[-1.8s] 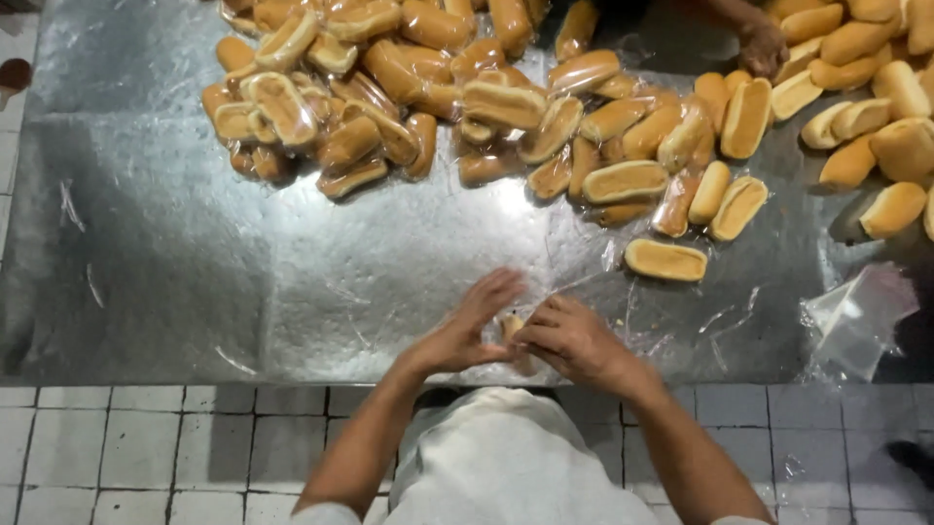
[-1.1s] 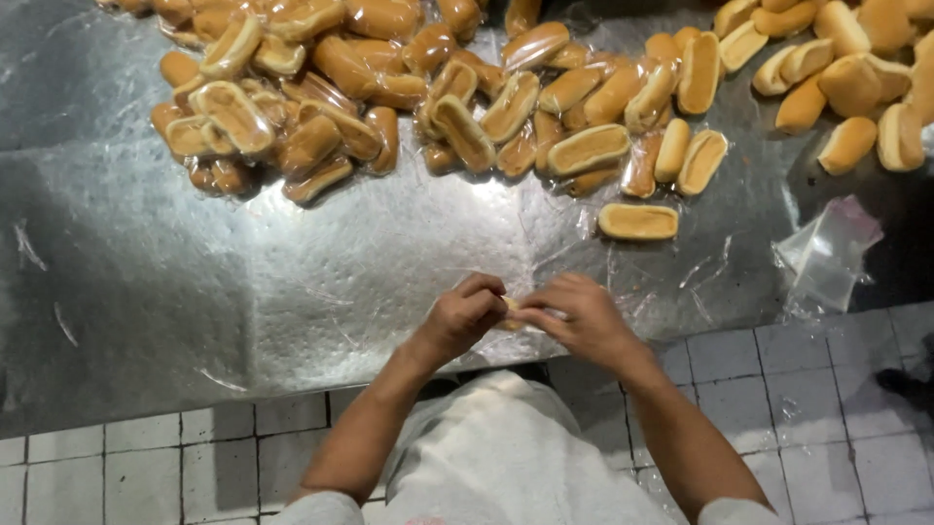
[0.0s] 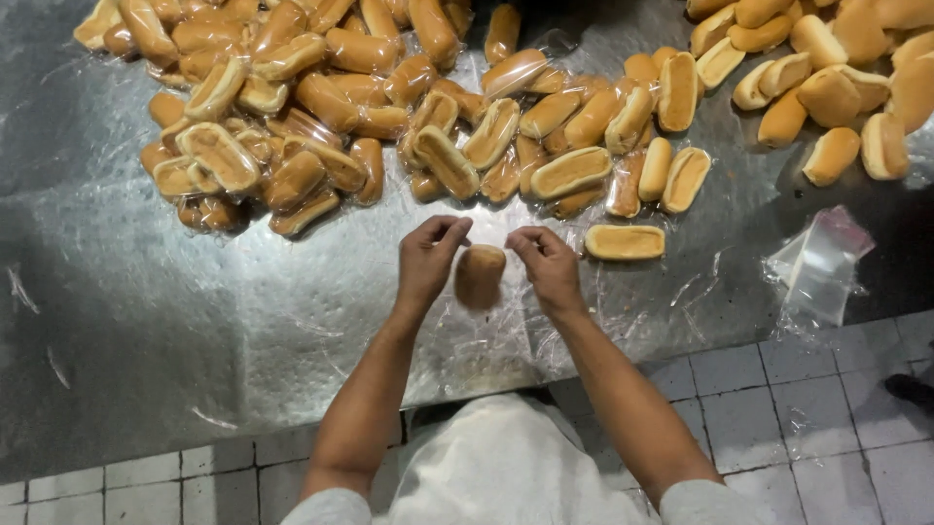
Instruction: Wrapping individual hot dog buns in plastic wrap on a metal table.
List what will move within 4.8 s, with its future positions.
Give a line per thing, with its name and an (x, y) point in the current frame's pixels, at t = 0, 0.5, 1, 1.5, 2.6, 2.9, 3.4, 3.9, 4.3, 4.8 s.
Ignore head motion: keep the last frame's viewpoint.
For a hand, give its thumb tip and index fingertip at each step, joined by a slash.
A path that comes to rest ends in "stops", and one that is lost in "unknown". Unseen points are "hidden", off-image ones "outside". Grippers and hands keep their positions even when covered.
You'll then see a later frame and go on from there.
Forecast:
hot dog bun in clear wrap: (480, 276) (455, 297) (237, 109) (237, 109) (237, 109) (237, 109) (237, 109) (237, 109) hidden hidden
hot dog bun in clear wrap: (571, 172) (571, 172) (567, 164) (496, 224) (436, 340) (461, 316) (467, 267) (376, 227) (218, 110) (232, 108)
hot dog bun in clear wrap: (445, 162) (445, 162) (445, 162) (445, 162) (445, 162) (445, 162) (445, 162) (445, 162) (434, 177) (456, 295)
left hand: (470, 228)/(468, 233) (438, 309)/(434, 295) (430, 281)/(421, 275) (504, 264)/(496, 228) (456, 326)/(454, 310) (446, 270)/(434, 274) (452, 290)/(444, 286) (341, 256)/(347, 253) (413, 279)/(401, 280) (478, 322)/(470, 274)
right hand: (510, 241)/(512, 240) (519, 274)/(520, 279) (529, 196)/(532, 205) (523, 231)/(531, 187) (462, 343)/(475, 338) (559, 272)/(574, 248) (485, 298)/(497, 283) (479, 222)/(487, 220) (442, 222)/(454, 217) (464, 266)/(464, 260)

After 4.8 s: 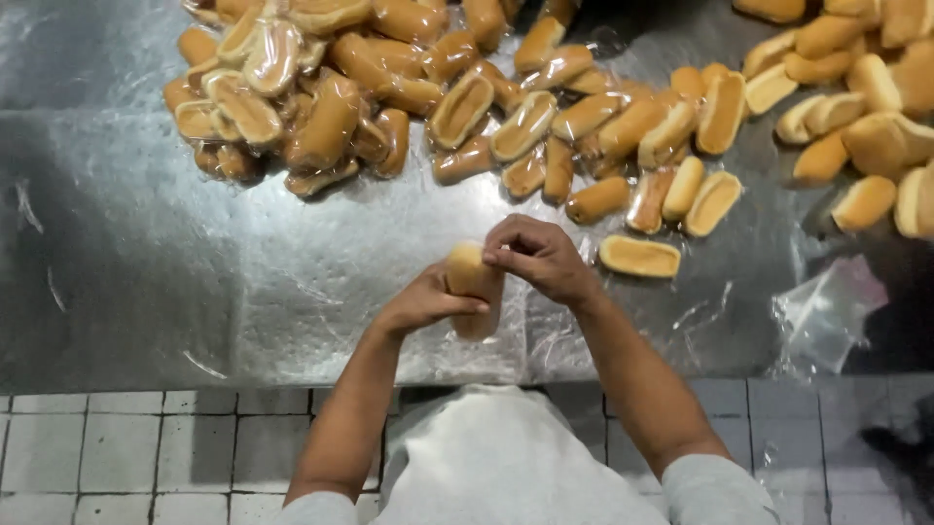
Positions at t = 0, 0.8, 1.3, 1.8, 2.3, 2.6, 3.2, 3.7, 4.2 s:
hot dog bun in clear wrap: (474, 289) (462, 316) (484, 280) (492, 246) (426, 248) (274, 93) (317, 110) stops
hot dog bun in clear wrap: hidden hidden (441, 342) (441, 342) (441, 342) (434, 336) (457, 284) (452, 279) (471, 361)
left hand: (487, 318)/(487, 268) (471, 318)/(471, 312) (462, 257)/(457, 258) (476, 243)/(467, 243) (401, 251)/(391, 240) (401, 333)/(412, 292) (449, 276)/(451, 232) (437, 288)/(451, 289) (475, 340)/(473, 331)
right hand: (486, 260)/(486, 254) (464, 323)/(471, 319) (615, 257)/(621, 259) (521, 255)/(523, 254) (471, 338)/(482, 350) (444, 345)/(456, 356) (523, 253)/(514, 224) (490, 280)/(486, 276) (513, 340)/(504, 332)

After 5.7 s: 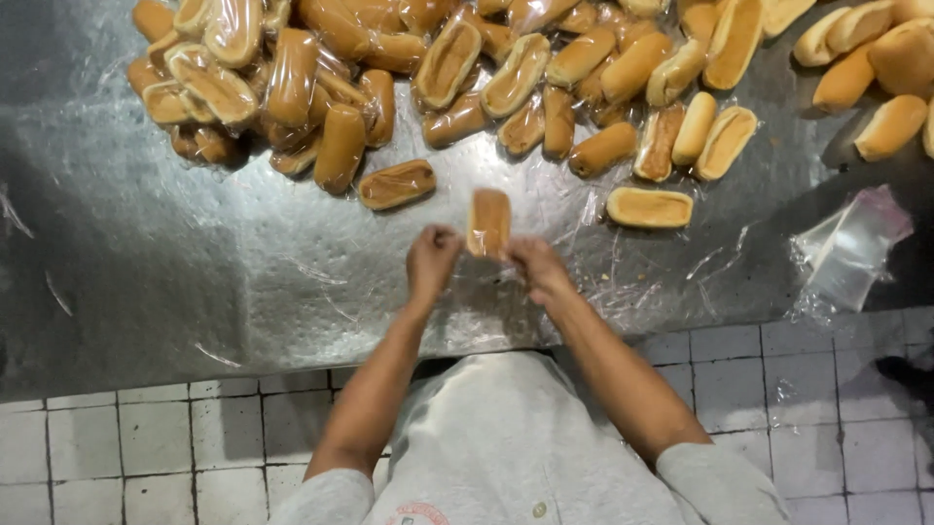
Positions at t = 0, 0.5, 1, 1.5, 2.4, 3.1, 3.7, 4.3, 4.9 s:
hot dog bun in clear wrap: (489, 223) (253, 112) outside stops
hot dog bun in clear wrap: (397, 184) (397, 184) (414, 185) (487, 284) (478, 283) (462, 260) (480, 248) outside outside
hot dog bun in clear wrap: (447, 63) (447, 63) (447, 63) (447, 63) (447, 63) (447, 63) (447, 63) (444, 38) (496, 180)
left hand: (462, 238)/(460, 240) (342, 193)/(367, 187) (415, 187)/(413, 180) (488, 304)/(496, 245) (483, 286)/(478, 289) (460, 182)/(458, 188) (477, 262)/(477, 238) (460, 86)/(425, 59) (494, 228)/(495, 186)
right hand: (507, 242)/(510, 241) (633, 260)/(617, 256) (667, 409)/(670, 407) (490, 271)/(485, 261) (482, 291)/(489, 284) (504, 228)/(501, 209) (507, 242)/(506, 243) (659, 291)/(656, 296) (525, 159)/(519, 120)

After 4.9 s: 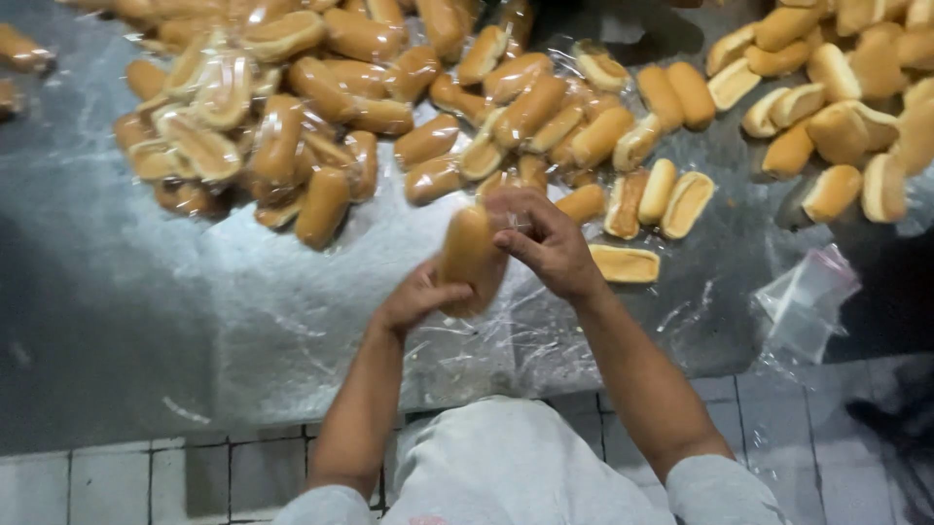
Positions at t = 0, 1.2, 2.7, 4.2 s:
hot dog bun in clear wrap: (470, 260) (403, 383) (429, 353) (222, 141)
hot dog bun in clear wrap: (530, 111) (530, 111) (530, 111) (509, 149)
left hand: (471, 294)/(472, 253) (401, 325)/(401, 320) (443, 337)/(440, 327) (301, 281)/(311, 274)
right hand: (497, 242)/(492, 205) (448, 333)/(450, 329) (449, 357)/(459, 347) (491, 186)/(528, 177)

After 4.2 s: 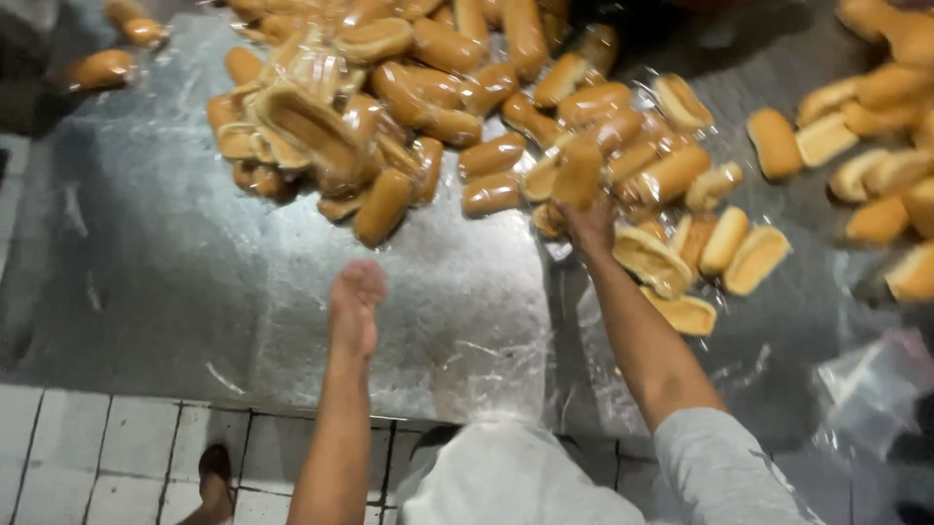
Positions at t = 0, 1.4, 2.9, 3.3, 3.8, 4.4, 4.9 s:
hot dog bun in clear wrap: (579, 172) (469, 393) (492, 341) (508, 321) (333, 131) (274, 112) (274, 112)
hot dog bun in clear wrap: (651, 261) (651, 261) (651, 261) (651, 261) (640, 258) (513, 276) (504, 349)
left hand: (355, 273)/(364, 267) (475, 363)/(467, 364) (499, 263)/(500, 266) (483, 336)/(484, 316) (413, 264)/(411, 262) (518, 298)/(515, 259) (507, 340)/(507, 313)
right hand: (552, 206)/(590, 201) (505, 386)/(511, 384) (549, 302)/(543, 271) (508, 334)/(506, 335) (637, 279)/(662, 273) (589, 298)/(588, 259) (510, 328)/(510, 319)

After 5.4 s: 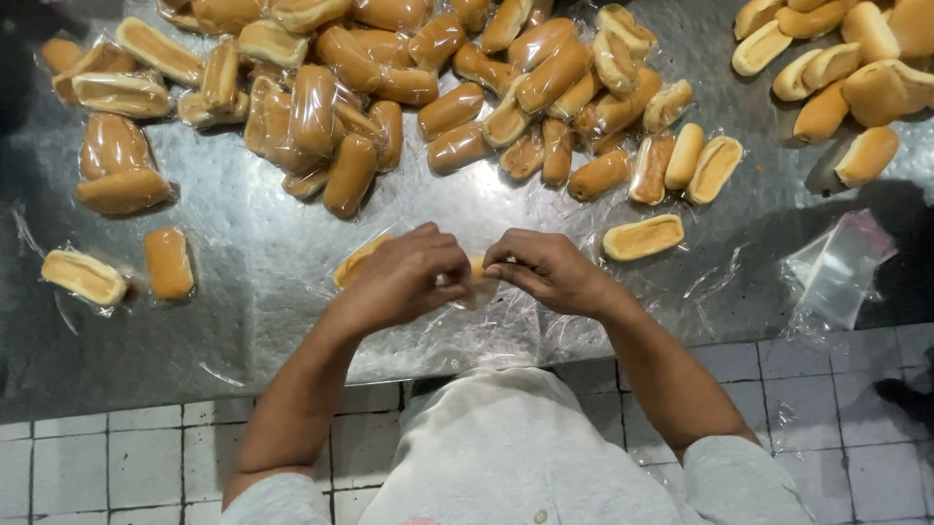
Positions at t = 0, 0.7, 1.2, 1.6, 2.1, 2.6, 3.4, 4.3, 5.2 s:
hot dog bun in clear wrap: (474, 277) (502, 233) (515, 254) (512, 259) (544, 225) (521, 239) (522, 261) (417, 100) (417, 100)
pale hot dog bun: (644, 236) (644, 236) (644, 236) (644, 236) (644, 236) (644, 236) (644, 236) (640, 244) (515, 270)
left hand: (464, 294)/(453, 285) (481, 248)/(481, 242) (501, 249)/(501, 192) (485, 214)/(494, 212) (457, 197)/(461, 176) (523, 282)/(531, 233) (472, 269)/(473, 255) (259, 421)/(253, 452) (522, 300)/(527, 255)
right hand: (487, 268)/(479, 267) (529, 241)/(524, 239) (556, 218)/(549, 215) (551, 213)/(550, 210) (537, 204)/(539, 196) (563, 221)/(560, 216) (565, 238)/(566, 228) (661, 250)/(655, 224) (551, 273)/(565, 232)

